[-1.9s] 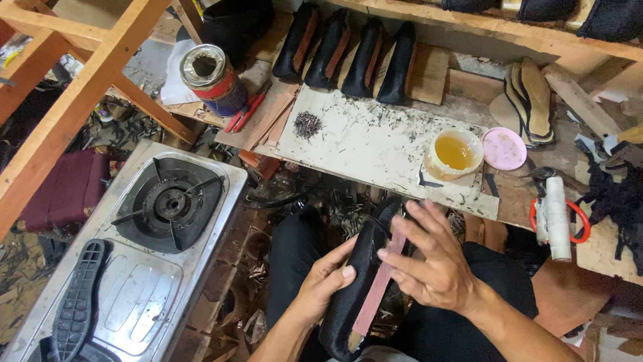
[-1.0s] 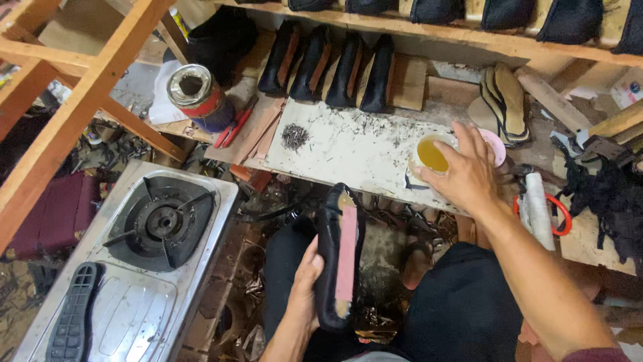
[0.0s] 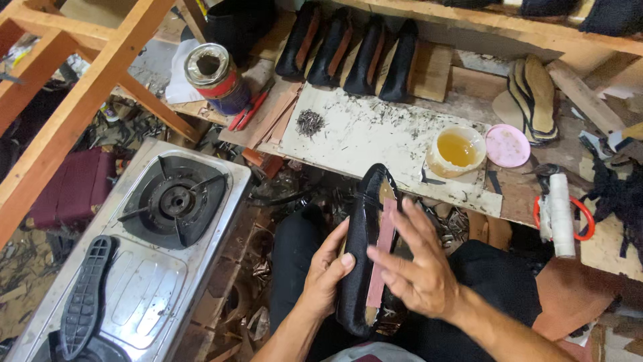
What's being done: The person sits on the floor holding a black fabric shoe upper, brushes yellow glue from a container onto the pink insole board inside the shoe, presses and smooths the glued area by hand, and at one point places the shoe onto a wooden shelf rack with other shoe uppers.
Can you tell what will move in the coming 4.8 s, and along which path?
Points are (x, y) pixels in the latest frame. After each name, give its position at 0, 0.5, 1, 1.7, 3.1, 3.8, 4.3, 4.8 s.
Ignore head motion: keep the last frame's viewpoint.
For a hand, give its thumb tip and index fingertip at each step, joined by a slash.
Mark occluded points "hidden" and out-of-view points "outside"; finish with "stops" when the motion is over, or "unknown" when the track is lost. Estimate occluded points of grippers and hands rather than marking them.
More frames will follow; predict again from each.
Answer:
black fabric shoe upper on a last with pink insole board: (370, 251) (359, 243) (353, 243) (371, 232) (377, 241) (386, 270) (356, 226) (356, 265)
left hand: (350, 257)/(354, 219) (343, 247)/(344, 214) (335, 242)/(337, 216) (353, 237)/(354, 203) (358, 239)/(366, 211) (367, 273)/(380, 233) (346, 249)/(339, 205) (304, 231)/(368, 228)
right hand: (381, 273)/(367, 254) (380, 296)/(373, 280) (439, 175)/(454, 161) (384, 285)/(371, 257) (382, 307)/(370, 289) (414, 247)/(404, 229) (382, 318)/(409, 233) (428, 244)/(426, 195)

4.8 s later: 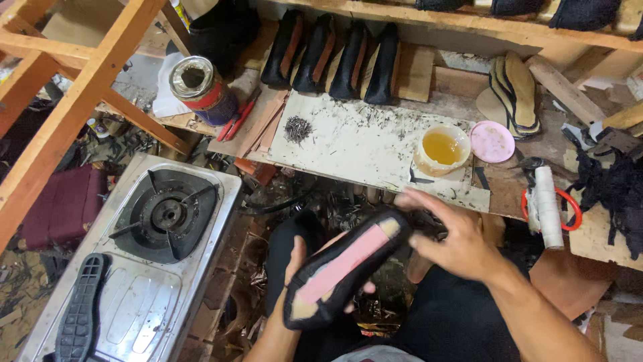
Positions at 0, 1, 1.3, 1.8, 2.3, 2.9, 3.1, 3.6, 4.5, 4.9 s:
black fabric shoe upper on a last with pink insole board: (347, 267) (360, 263) (361, 263) (362, 264) (361, 266) (346, 262) (343, 262) (354, 260) (360, 264) (350, 259)
left hand: (293, 236)/(357, 230) (334, 254)/(355, 224) (340, 258)/(356, 226) (342, 258)/(355, 226) (341, 259)/(354, 228) (320, 251)/(347, 222) (315, 250)/(343, 220) (328, 251)/(346, 223) (338, 253)/(352, 224) (324, 242)/(344, 218)
right hand: (418, 242)/(413, 193) (396, 223)/(391, 195) (396, 224)/(393, 196) (388, 226)/(385, 203) (396, 219)/(392, 204) (408, 204)/(408, 193) (424, 171)/(436, 149) (416, 212)/(407, 205) (392, 219)/(386, 199) (374, 238)/(370, 217)

